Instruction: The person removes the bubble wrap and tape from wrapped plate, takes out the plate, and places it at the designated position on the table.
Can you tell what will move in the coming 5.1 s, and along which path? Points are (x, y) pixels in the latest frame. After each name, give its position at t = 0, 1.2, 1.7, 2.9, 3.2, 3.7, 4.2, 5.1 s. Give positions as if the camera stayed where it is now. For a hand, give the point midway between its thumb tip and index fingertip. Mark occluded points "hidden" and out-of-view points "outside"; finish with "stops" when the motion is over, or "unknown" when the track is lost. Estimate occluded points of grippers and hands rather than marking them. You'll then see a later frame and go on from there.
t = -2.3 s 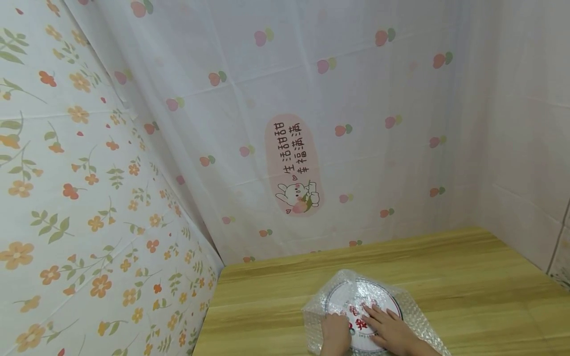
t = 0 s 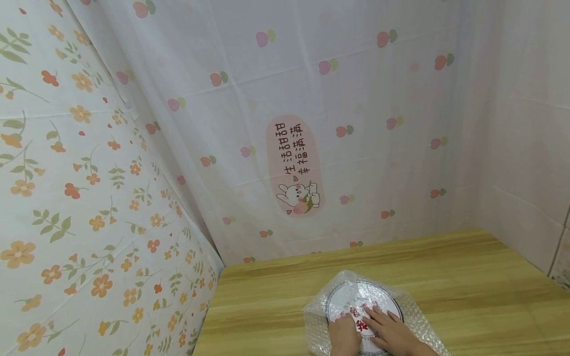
left hand: (357, 332) (361, 337) (361, 338) (364, 343) (365, 343) (365, 341) (367, 341) (362, 341)

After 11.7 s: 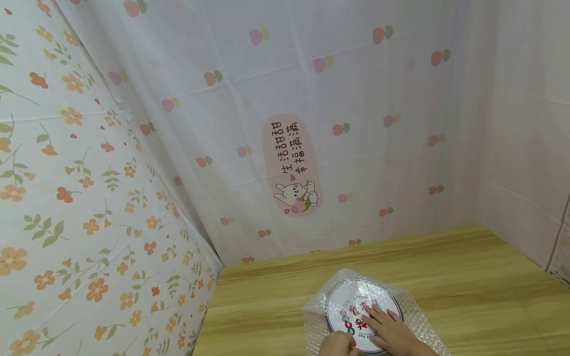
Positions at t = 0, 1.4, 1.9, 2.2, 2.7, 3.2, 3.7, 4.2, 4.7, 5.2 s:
left hand: (361, 352) (356, 346) (356, 341) (360, 341) (360, 342) (358, 340) (354, 335) (352, 326) (357, 323) (360, 325)

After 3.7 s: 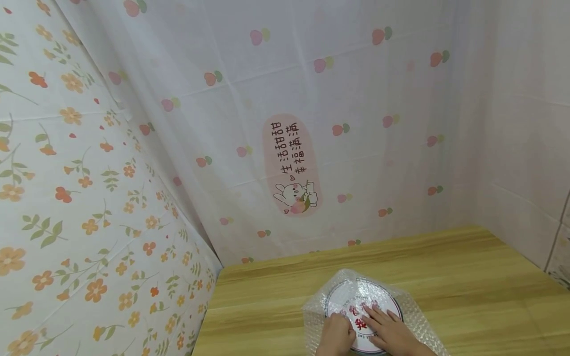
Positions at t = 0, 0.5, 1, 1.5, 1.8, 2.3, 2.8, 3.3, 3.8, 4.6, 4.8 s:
left hand: (354, 336) (352, 327) (357, 324) (360, 326) (363, 327) stops

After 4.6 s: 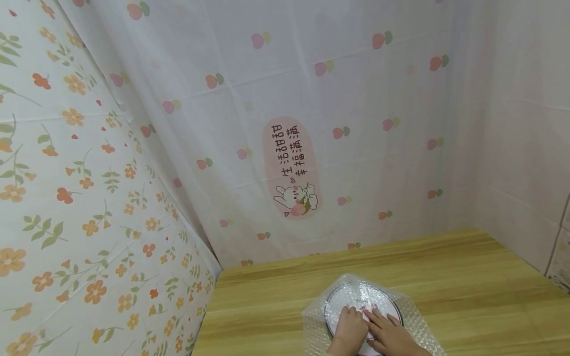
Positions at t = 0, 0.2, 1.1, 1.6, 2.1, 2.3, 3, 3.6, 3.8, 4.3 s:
left hand: (366, 332) (366, 332) (364, 328) (365, 329) (354, 322) (350, 321) (347, 316) (336, 312) (334, 311) (331, 307)

